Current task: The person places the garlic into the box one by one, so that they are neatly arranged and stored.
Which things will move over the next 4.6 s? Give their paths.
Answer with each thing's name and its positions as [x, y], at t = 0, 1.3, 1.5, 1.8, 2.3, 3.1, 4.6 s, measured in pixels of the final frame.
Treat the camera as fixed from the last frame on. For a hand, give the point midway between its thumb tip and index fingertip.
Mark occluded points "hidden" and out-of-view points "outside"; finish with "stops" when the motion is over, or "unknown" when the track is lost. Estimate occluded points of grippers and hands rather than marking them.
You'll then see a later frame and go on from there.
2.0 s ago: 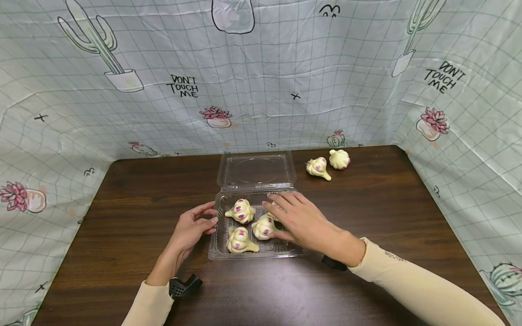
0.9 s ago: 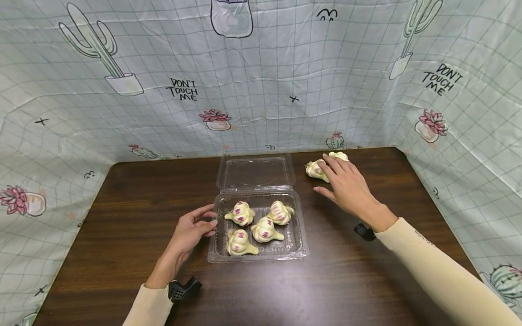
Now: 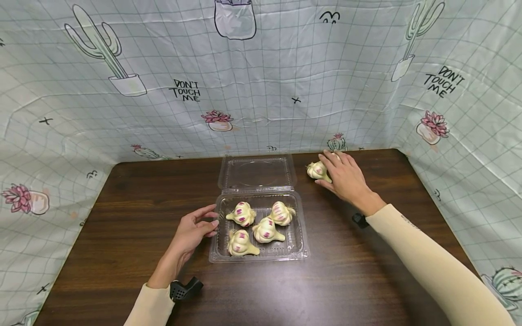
white garlic bulb with purple streaks: [316, 170] [314, 173] [311, 176] [303, 183] [283, 211] [276, 239] [279, 235]
right hand: [320, 168] [316, 173] [313, 175] [304, 182] [287, 209] [277, 238] [314, 187]

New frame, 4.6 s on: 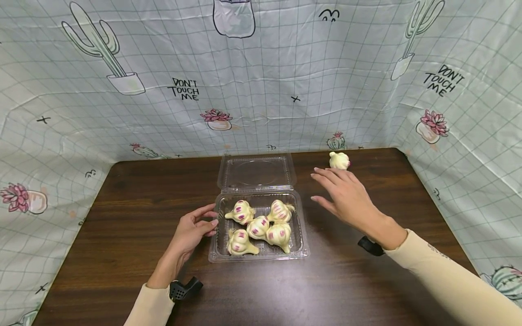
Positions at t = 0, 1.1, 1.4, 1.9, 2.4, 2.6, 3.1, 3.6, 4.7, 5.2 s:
white garlic bulb: [339, 161] [339, 161] [339, 161] [339, 161] [337, 163] [337, 163] [319, 171] [290, 186] [265, 204] [261, 209]
right hand: [313, 186] [342, 162] [343, 161] [340, 161] [340, 163] [338, 163] [321, 171] [293, 187] [268, 200] [268, 201]

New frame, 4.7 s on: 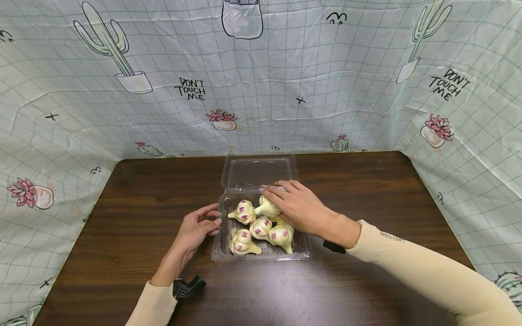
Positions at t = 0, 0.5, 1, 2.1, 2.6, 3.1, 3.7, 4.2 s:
right hand: [272, 201] [272, 201] [275, 204] [306, 176] [305, 171] [302, 170] [297, 173] [297, 173]

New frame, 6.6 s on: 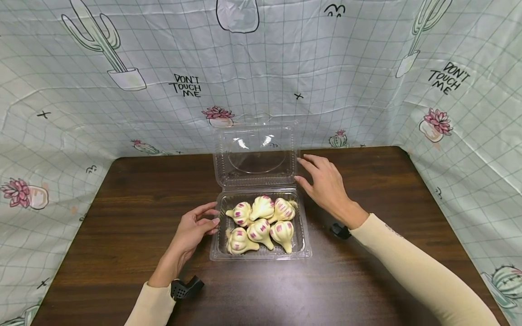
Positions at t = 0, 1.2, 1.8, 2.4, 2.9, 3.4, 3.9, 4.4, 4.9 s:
right hand: [298, 168] [302, 179] [306, 187] [308, 192] [307, 191] [307, 193] [308, 195] [314, 202] [316, 218]

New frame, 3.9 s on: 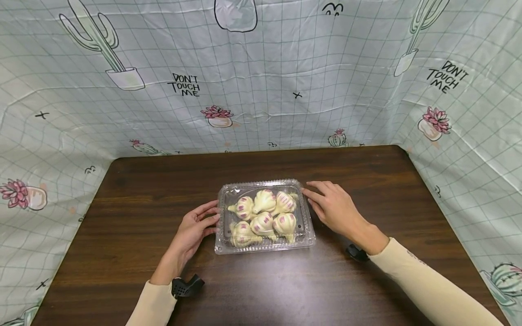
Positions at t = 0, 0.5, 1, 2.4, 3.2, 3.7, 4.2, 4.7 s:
clear plastic clamshell box: [263, 216] [264, 216] hidden [264, 217] [263, 216] [263, 216] [267, 206] [269, 194]
right hand: [307, 194] [313, 201] [315, 217] [307, 244] [305, 244] [305, 243] [308, 233] [309, 219]

